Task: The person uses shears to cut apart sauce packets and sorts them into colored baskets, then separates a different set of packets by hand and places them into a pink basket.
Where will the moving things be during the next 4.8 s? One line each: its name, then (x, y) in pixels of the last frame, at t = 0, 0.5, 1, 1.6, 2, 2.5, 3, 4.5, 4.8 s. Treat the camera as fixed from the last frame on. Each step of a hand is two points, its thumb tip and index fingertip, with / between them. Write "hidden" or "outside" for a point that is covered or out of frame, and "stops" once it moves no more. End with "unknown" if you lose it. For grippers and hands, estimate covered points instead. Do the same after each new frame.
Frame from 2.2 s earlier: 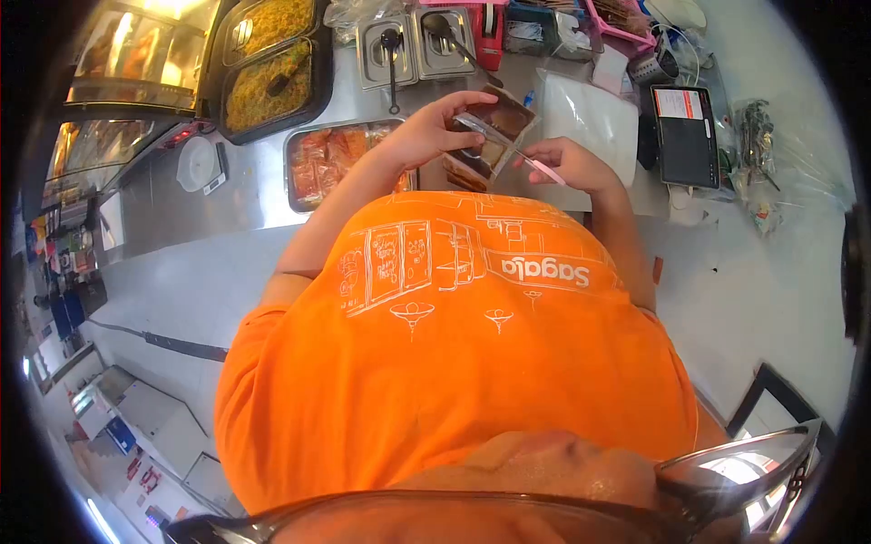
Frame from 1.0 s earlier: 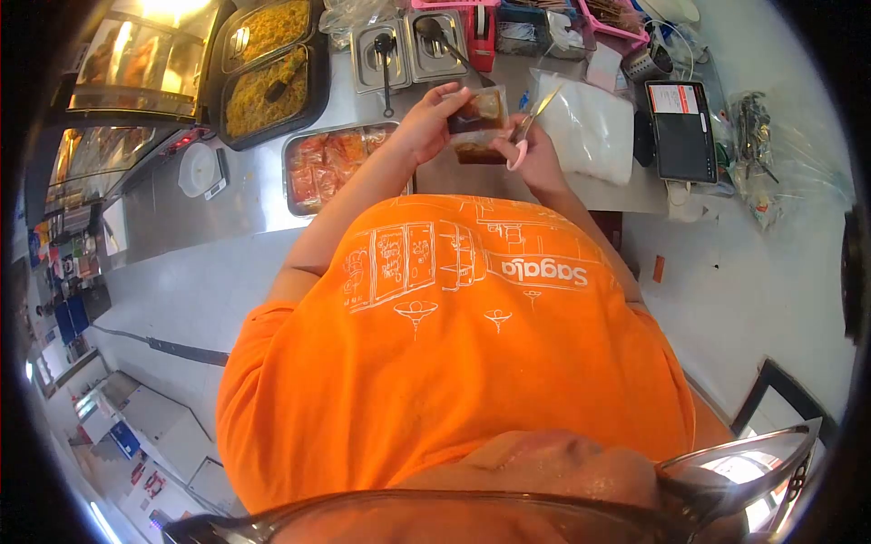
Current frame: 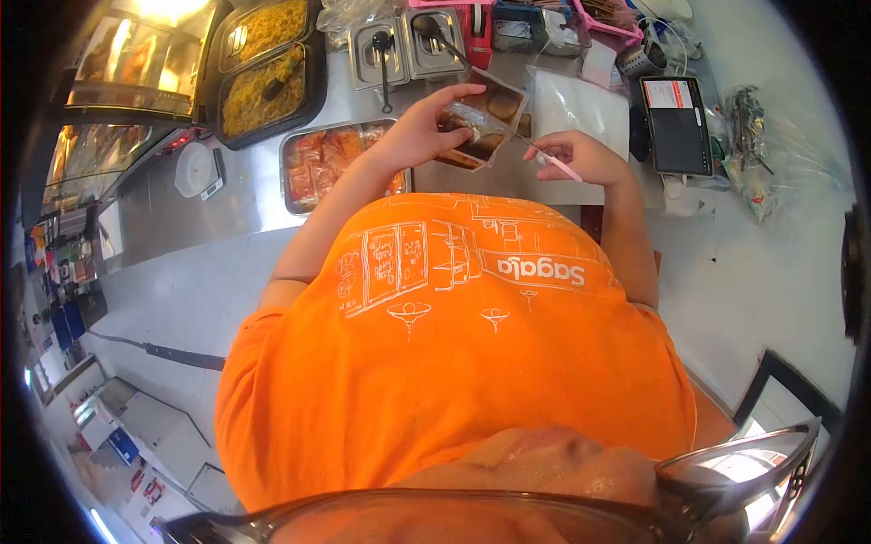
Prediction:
pink-handled shears: (538, 150) (527, 149) (514, 147) (507, 146) (507, 144) (517, 123) (532, 122) (506, 153) (495, 151)
bunch of dark brown sauce packets: (483, 122) (477, 123) (470, 126) (470, 136) (474, 131) (480, 126) (478, 121) (479, 141) (479, 145)
left hand: (469, 135)/(482, 91) (462, 136)/(478, 93) (462, 141)/(480, 96) (466, 139)/(481, 98) (475, 127)/(487, 92) (478, 109)/(484, 85) (475, 127)/(470, 92) (474, 146)/(489, 112) (482, 154)/(500, 127)
right hand: (541, 182)/(529, 160) (536, 182)/(525, 160) (519, 176)/(510, 159) (502, 168)/(494, 153) (494, 157)/(486, 142) (495, 147)/(497, 120) (507, 138)/(510, 124) (504, 178)/(496, 162) (489, 172)/(479, 124)

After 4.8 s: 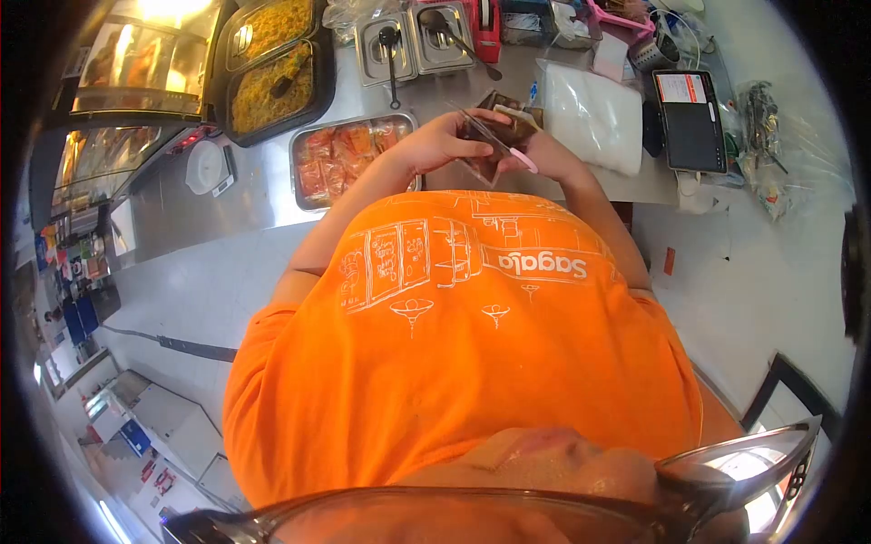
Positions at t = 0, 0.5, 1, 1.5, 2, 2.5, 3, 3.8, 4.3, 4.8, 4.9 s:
pink-handled shears: (504, 147) (585, 148) (589, 128) stops
bunch of dark brown sauce packets: (487, 141) (460, 132) (460, 121) (467, 115) (461, 124) (457, 138) (456, 139) (477, 112) (476, 122) (563, 75) (558, 7)
left hand: (490, 151)/(508, 123) (466, 129)/(465, 103) (456, 122)/(446, 109) (467, 125)/(454, 96) (460, 120)/(450, 117) (448, 129)/(439, 129) (444, 127)/(439, 131) (481, 119)/(475, 103) (475, 132)/(468, 114) (416, 166)/(422, 148) (399, 166)/(405, 152)
right hand: (498, 169)/(487, 119) (569, 157)/(583, 143) (594, 143)/(602, 127) (504, 103)/(508, 91) (531, 119)/(534, 105) (506, 123)/(506, 113) (496, 118)/(494, 107) (476, 123)/(481, 94) (484, 125)/(475, 112) (571, 63)/(569, 57) outside

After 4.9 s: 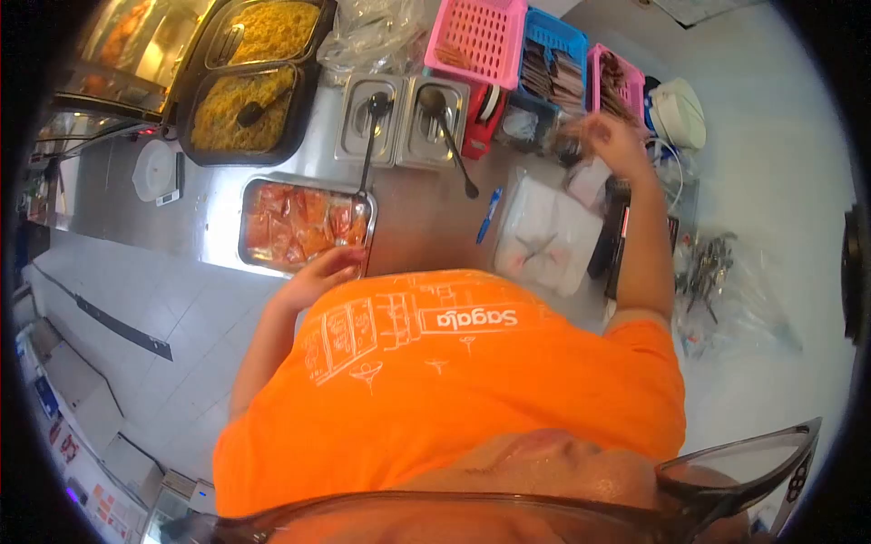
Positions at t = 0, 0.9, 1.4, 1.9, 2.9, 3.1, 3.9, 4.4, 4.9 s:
bunch of dark brown sauce packets: (569, 141) (536, 52) hidden hidden hidden hidden hidden hidden hidden
bunch of orange sauce packets: hidden hidden hidden hidden (304, 245) (269, 259) (348, 240) (308, 256) (282, 261)
orange sauce packet: hidden hidden hidden (313, 259) (234, 238) (253, 246) (221, 251) (256, 256) (280, 269)
left hand: (353, 273)/(361, 253) (340, 282)/(345, 266) (316, 286)/(319, 274) (302, 273)/(302, 259) (228, 246)/(236, 229) (254, 251)/(262, 235) (218, 252)/(227, 243) (245, 253)/(258, 249) (279, 251)/(296, 248)
right hand: (585, 137)/(584, 133) (535, 55)/(540, 48) (522, 34)/(525, 31) (525, 71)/(520, 66) (324, 240)/(312, 237) (285, 257)/(279, 250) (360, 260)/(354, 251) (318, 249)/(318, 242) (293, 276)/(281, 264)

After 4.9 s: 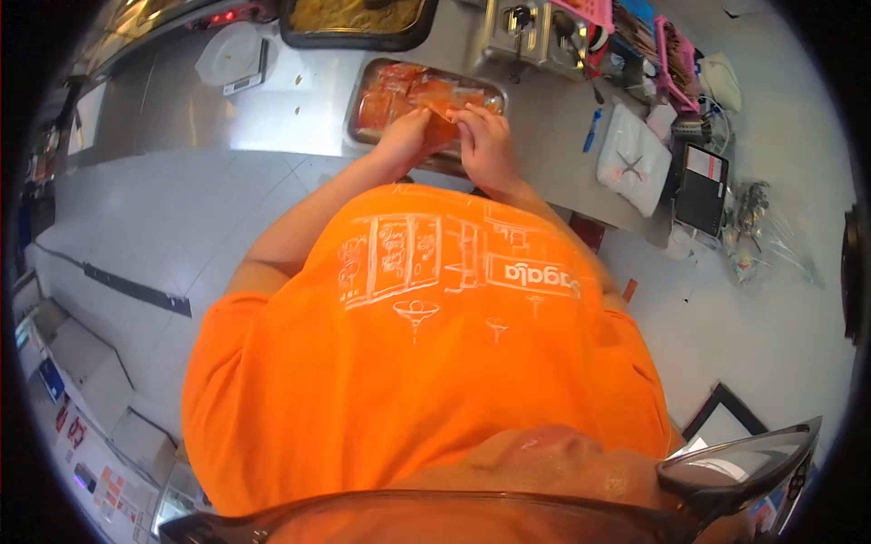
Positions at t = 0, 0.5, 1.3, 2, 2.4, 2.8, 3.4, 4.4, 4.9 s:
bunch of orange sauce packets: (441, 117) (458, 136) (490, 133) (524, 157) (541, 166) (488, 146) (532, 145) (521, 165) (589, 228)
orange sauce packet: hidden hidden hidden hidden (376, 105) (434, 97) (404, 89) (417, 57) (473, 82)
left hand: (431, 111)/(449, 111) (464, 132)/(467, 130) (415, 104)/(423, 90) (411, 116)/(415, 100) (371, 113)/(373, 96) (421, 90)/(428, 90) (400, 82)/(400, 66) (426, 71)/(432, 65) (478, 83)/(478, 80)
right hand: (462, 128)/(454, 112) (471, 120)/(468, 114) (503, 129)/(505, 129) (543, 154)/(543, 144) (554, 161)/(554, 157) (508, 139)/(503, 133) (544, 146)/(546, 136) (538, 160)/(534, 156) (609, 227)/(607, 220)

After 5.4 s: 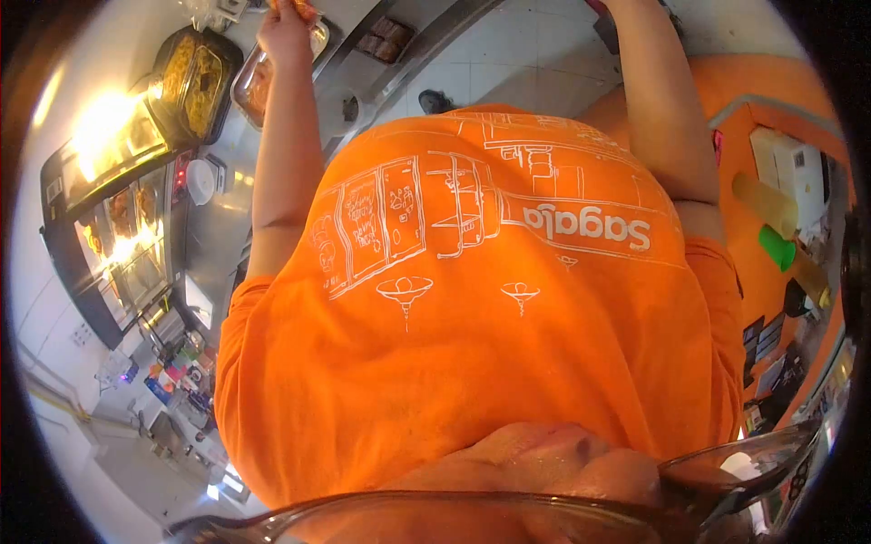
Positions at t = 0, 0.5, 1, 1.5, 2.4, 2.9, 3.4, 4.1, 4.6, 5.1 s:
bunch of orange sauce packets: outside (426, 1) (380, 32) outside outside outside outside outside outside outside
orange sauce packet: (294, 8) outside hidden hidden hidden hidden hidden hidden hidden hidden
orange sauce packet: hidden hidden hidden hidden (206, 105) (202, 112) (242, 64) (266, 9) (288, 5) hidden
left hand: outside/(297, 0) outside (342, 12)/(383, 12) (374, 7)/outside (187, 102)/(212, 97) (175, 109)/(199, 95) (254, 57)/(241, 58) (262, 12)/(264, 8) (272, 10)/(277, 3) outside
right hand: outside outside (371, 9)/(362, 3) outside outside outside outside outside outside outside

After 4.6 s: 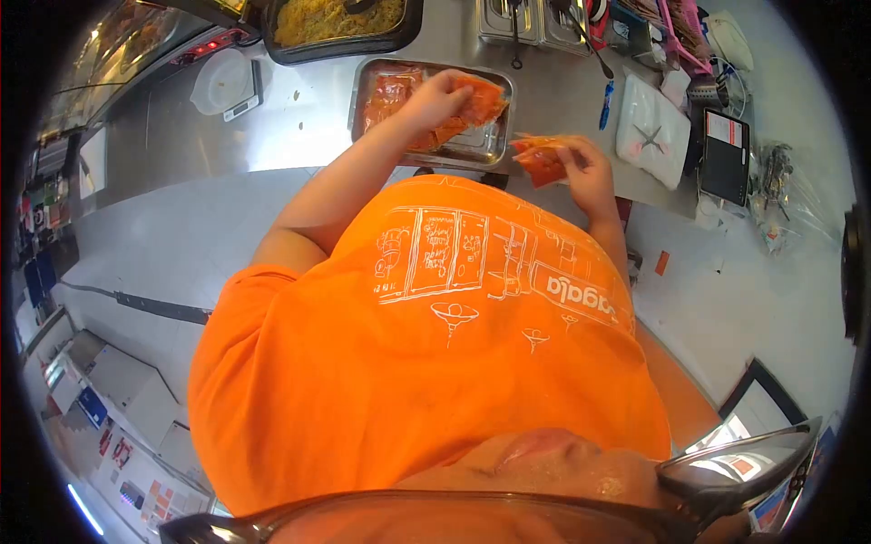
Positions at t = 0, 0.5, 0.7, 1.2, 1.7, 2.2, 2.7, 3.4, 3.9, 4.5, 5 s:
bunch of orange sauce packets: (540, 159) (528, 164) (539, 170) (568, 137) (566, 146) (529, 138) (566, 113) (622, 80) outside outside outside
orange sauce packet: (489, 104) (489, 104) (489, 104) (494, 103) (473, 97) (523, 98) hidden hidden hidden hidden hidden
left hand: (471, 91)/(473, 86) (533, 144)/(536, 131) (535, 152)/(540, 136) (488, 111)/(483, 104) (472, 93)/(481, 92) (527, 106)/(531, 99) (542, 91)/(557, 87) (592, 88)/(600, 63) (445, 134)/(438, 112) (429, 140)/(426, 124) (397, 179)/(396, 163)
right hand: (559, 149)/(561, 148) (538, 157)/(537, 148) (556, 162)/(553, 154) (576, 137)/(581, 128) (581, 141)/(583, 139) (551, 121)/(540, 109) (580, 96)/(573, 91) (629, 60)/(619, 54) outside outside outside

